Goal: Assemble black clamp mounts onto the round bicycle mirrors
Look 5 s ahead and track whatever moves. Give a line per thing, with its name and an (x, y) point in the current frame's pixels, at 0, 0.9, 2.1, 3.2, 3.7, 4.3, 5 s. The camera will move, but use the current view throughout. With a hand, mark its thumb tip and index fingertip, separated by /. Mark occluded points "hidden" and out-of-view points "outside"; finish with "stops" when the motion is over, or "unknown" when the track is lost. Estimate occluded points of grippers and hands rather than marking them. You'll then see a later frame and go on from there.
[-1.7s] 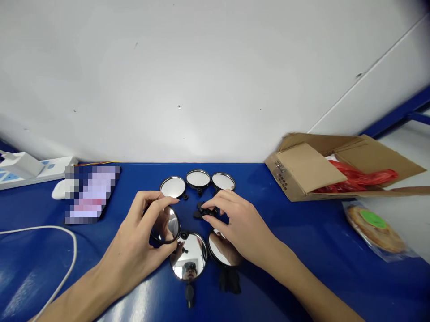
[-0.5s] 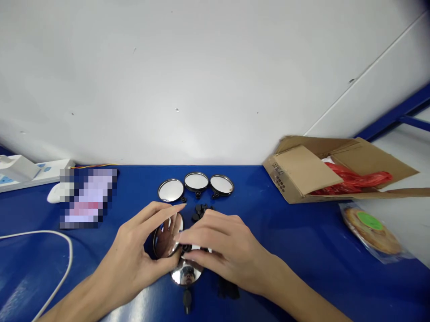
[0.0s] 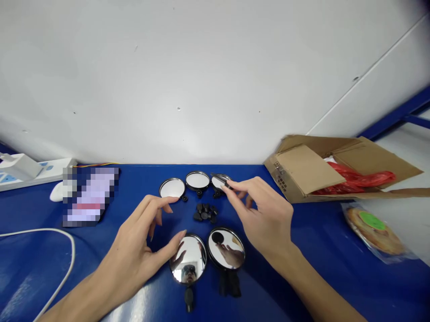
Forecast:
round black-rimmed bicycle mirror: (188, 259) (188, 261) (177, 226) (170, 255) (158, 246) (165, 239) (167, 237)
small black clamp mount: (189, 298) (188, 299) (197, 235) hidden (202, 211) (203, 219) hidden
left hand: (179, 228)/(180, 202) (183, 313)/(206, 241) (185, 238)/(180, 204) (164, 278)/(181, 270) (172, 254)/(181, 226) (179, 239)/(180, 222) (179, 238)/(182, 218)
right hand: (230, 185)/(226, 187) (222, 190)/(217, 192) (191, 249)/(187, 225) (181, 279)/(198, 271) (204, 212)/(202, 222) (196, 225)/(195, 220) (189, 240)/(185, 231)

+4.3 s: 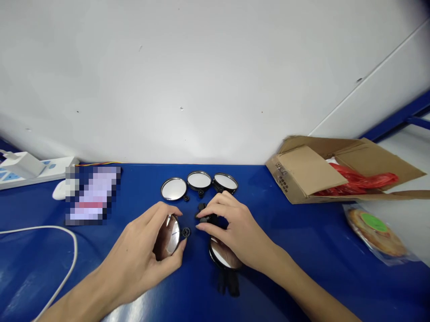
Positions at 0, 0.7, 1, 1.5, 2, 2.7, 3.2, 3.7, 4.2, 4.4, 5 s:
round black-rimmed bicycle mirror: (167, 238) (168, 237) (167, 243) (182, 209) (204, 182) (199, 178) stops
round black-rimmed bicycle mirror: (226, 252) (226, 252) (226, 252) (226, 252) (226, 252) (226, 252) (226, 252) (226, 252) (232, 251) (233, 247) (240, 241)
small black clamp mount: (204, 219) hidden hidden hidden (204, 231) stops
small black clamp mount: (233, 284) (233, 284) (233, 284) (233, 284) (233, 284) (233, 284) (233, 284) (233, 284) (235, 290) (233, 285) (241, 274)
left hand: (181, 238)/(182, 222) (181, 237)/(184, 218) (185, 249)/(190, 224) (181, 227)/(177, 197) (184, 230)/(179, 200) (185, 234)/(181, 202) (188, 241)/(189, 214) (194, 253)/(200, 229) (190, 245)/(196, 223) (190, 244)/(196, 223) (192, 249)/(199, 231)
right hand: (198, 225)/(197, 220) (191, 240)/(187, 230) (192, 244)/(187, 244) (206, 219)/(204, 219) (217, 191)/(211, 195) (210, 196)/(206, 198) (222, 249)/(234, 231) (221, 258)/(231, 230) (224, 321)/(234, 262) (227, 320)/(235, 257) (236, 304)/(232, 243)

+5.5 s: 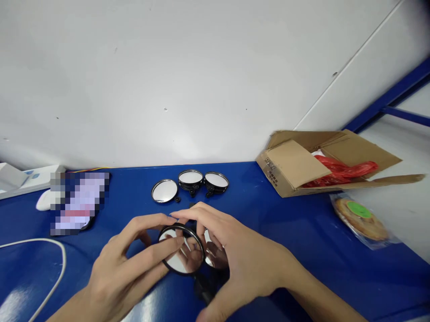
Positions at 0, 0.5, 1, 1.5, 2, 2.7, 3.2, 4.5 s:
round black-rimmed bicycle mirror: (181, 249) (173, 236) (167, 251) (164, 246) (165, 239) (163, 240) (170, 216) (166, 186)
small black clamp mount: (205, 291) (199, 234) (192, 261) (214, 199) (199, 218) hidden hidden hidden
left hand: (161, 248)/(181, 241) (158, 238)/(177, 228) (158, 262)/(182, 244) (164, 245)/(182, 233) (159, 240)/(179, 230) (166, 238)/(181, 229) (170, 228)/(170, 199) (172, 195)/(167, 166)
right hand: outside/(170, 219) (187, 240)/(211, 245) (169, 273)/(196, 279) (207, 196)/(209, 210) (200, 223)/(197, 221) (181, 245)/(176, 243) (197, 230)/(183, 233) (209, 206)/(199, 206)

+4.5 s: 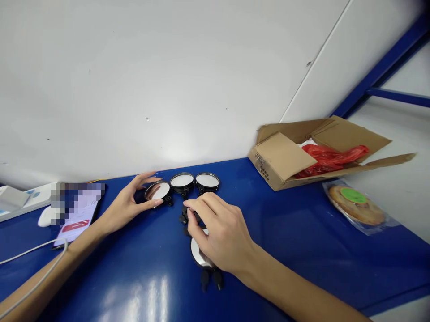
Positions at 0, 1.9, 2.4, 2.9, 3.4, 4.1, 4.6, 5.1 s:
round black-rimmed bicycle mirror: (204, 250) (186, 253) (162, 243) (161, 229) (161, 229) (160, 249) (158, 282) (152, 231)
small black clamp mount: (205, 280) (172, 260) (172, 252) (179, 244) (184, 222) (182, 238) (188, 266) (196, 210)
left hand: (163, 200)/(158, 173) (181, 259)/(178, 269) (165, 264)/(167, 247) (145, 211)/(173, 241) (158, 227)/(159, 209) (174, 233)/(177, 236) (170, 277)/(175, 269) (161, 219)/(159, 223)
right hand: (194, 208)/(185, 208) (192, 214)/(193, 223) (170, 255)/(161, 243) (180, 237)/(168, 241) (180, 228)/(177, 223) (168, 243)/(185, 244) (170, 248)/(193, 276) (194, 206)/(195, 209)

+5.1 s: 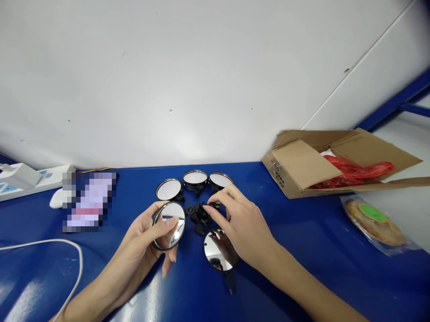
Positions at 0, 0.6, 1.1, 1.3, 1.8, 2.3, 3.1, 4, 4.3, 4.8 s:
round black-rimmed bicycle mirror: (168, 225) (175, 227) (176, 226) (177, 214) (187, 206) (183, 214) (184, 205) (168, 189) (171, 189) (172, 187)
left hand: (180, 214)/(175, 218) (184, 216)/(182, 213) (184, 216)/(181, 204) (183, 214)/(177, 205) (178, 216)/(178, 202) (180, 218)/(179, 210) (174, 220)/(180, 212) (156, 203)/(166, 196) (162, 204)/(171, 198) (164, 204)/(171, 199)
right hand: (209, 205)/(209, 208) (209, 205)/(205, 204) (201, 220)/(193, 217) (201, 214)/(197, 213) (210, 215)/(206, 218) (198, 233)/(191, 229) (204, 223)/(191, 221) (210, 213)/(198, 208) stops

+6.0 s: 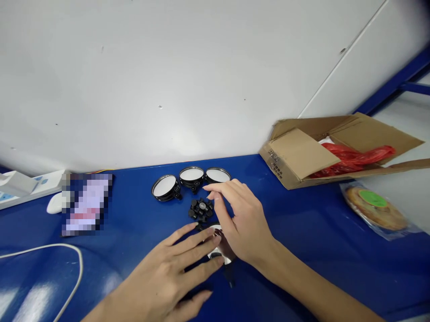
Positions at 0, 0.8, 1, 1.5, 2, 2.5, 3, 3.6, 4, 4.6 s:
round black-rimmed bicycle mirror: (219, 246) (206, 285) (202, 272) (170, 236) (173, 253) (158, 229) (167, 234) (217, 164) (216, 172) (216, 173)
small black clamp mount: (230, 276) (229, 309) (227, 286) (195, 222) (197, 220) (198, 218) hidden hidden hidden hidden
left hand: (206, 282)/(228, 263) (218, 316)/(232, 274) (209, 292)/(222, 256) (185, 234)/(181, 206) (187, 263)/(203, 244) (170, 221)/(178, 207) (180, 227)/(178, 209) (169, 224)/(172, 200) (178, 230)/(182, 215) (182, 233)/(189, 219)
right hand: (219, 194)/(204, 191) (212, 201)/(200, 204) (211, 203)/(200, 206) (190, 228)/(202, 233) (188, 252)/(209, 267) (192, 223)/(195, 224) (191, 225)/(182, 218) (230, 174)/(224, 171) (222, 178)/(217, 179) (219, 181)/(213, 182)

